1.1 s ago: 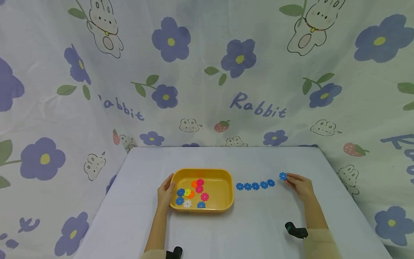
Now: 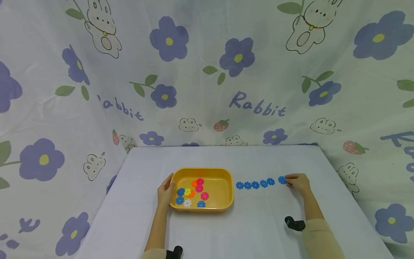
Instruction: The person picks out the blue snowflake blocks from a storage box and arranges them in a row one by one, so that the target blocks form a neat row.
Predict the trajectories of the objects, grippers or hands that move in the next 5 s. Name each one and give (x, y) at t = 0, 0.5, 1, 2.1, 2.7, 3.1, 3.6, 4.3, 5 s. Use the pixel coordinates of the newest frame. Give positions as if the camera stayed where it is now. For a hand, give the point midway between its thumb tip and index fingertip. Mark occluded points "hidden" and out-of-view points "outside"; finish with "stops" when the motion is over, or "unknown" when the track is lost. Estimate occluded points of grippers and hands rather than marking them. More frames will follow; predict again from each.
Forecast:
right hand: (285, 181) (284, 177) (281, 178) (266, 179) (274, 176) (282, 176) (286, 184) (235, 178) (192, 192)

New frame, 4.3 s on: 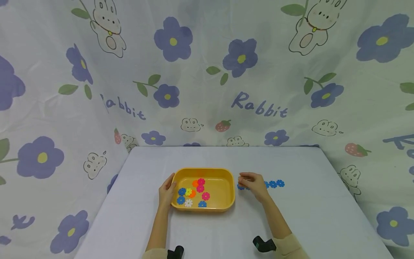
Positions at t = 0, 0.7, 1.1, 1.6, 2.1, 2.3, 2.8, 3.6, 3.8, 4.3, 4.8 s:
blue snowflake block: (180, 200) (180, 200) (180, 200) (180, 200) (180, 200) (180, 200) (180, 200) (180, 200) (180, 200) (179, 199) (193, 180)
white snowflake block: (189, 203) (189, 203) (184, 204) (187, 196) (189, 188) (195, 184) stops
right hand: (236, 179) (194, 192) (180, 202) (171, 204) (184, 189) (192, 184) (195, 184) (171, 195) (171, 202) (174, 197) (190, 181)

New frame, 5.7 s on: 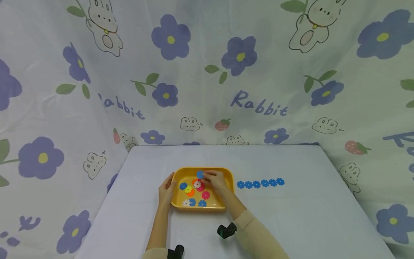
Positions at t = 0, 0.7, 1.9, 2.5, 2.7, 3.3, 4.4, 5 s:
white snowflake block: (197, 184) (195, 186) (193, 187) (188, 188) (185, 188) (179, 189) (181, 186) (189, 182)
yellow snowflake block: (188, 189) (188, 189) (185, 190) (181, 198) (180, 202) stops
right hand: (200, 175) (192, 181) (189, 183) (175, 187) (176, 187) (178, 188) (178, 186) (187, 181)

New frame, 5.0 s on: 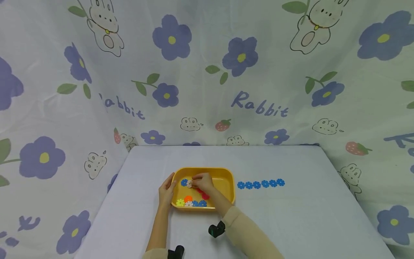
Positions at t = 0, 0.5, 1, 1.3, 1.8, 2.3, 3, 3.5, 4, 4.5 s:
blue snowflake block: hidden (201, 180) (191, 180) (183, 181) (179, 179) (180, 180) (191, 176) (197, 175) (226, 174) (273, 173)
blue snowflake block: (184, 183) (184, 183) (183, 183) (181, 189) (185, 193) stops
white snowflake block: (190, 183) (190, 184) (185, 186) (183, 191) (184, 194) stops
pink snowflake block: (204, 181) (204, 181) (195, 181) (186, 182) (182, 184) (178, 186) (186, 185) stops
right hand: (188, 182) (203, 178) (191, 181) (182, 182) (173, 182) (174, 183) (185, 179) (193, 175) (223, 172) (274, 174)

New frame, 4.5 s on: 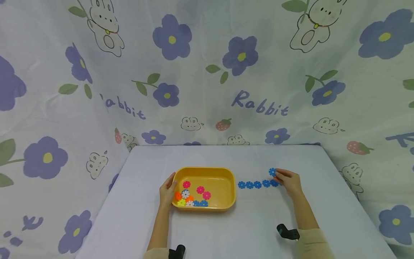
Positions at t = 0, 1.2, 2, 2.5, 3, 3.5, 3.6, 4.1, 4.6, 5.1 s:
blue snowflake block: (273, 172) (290, 180) stops
right hand: (275, 173) (294, 180) (293, 180) (296, 179) (285, 178) (245, 178) (239, 179) (214, 181) (195, 195) (186, 202)

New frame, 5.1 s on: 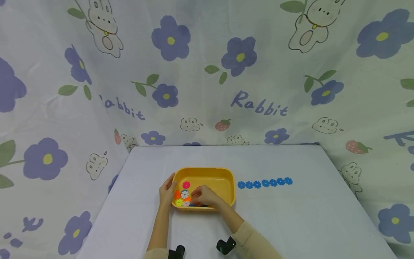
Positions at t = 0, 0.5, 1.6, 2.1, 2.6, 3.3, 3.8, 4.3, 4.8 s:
blue snowflake block: hidden hidden (203, 181) (211, 175) (260, 169) (302, 176) (302, 178) (298, 179) (296, 179)
right hand: (186, 203) (179, 209) (202, 182) (210, 175) (260, 169) (305, 178) (304, 181) stops

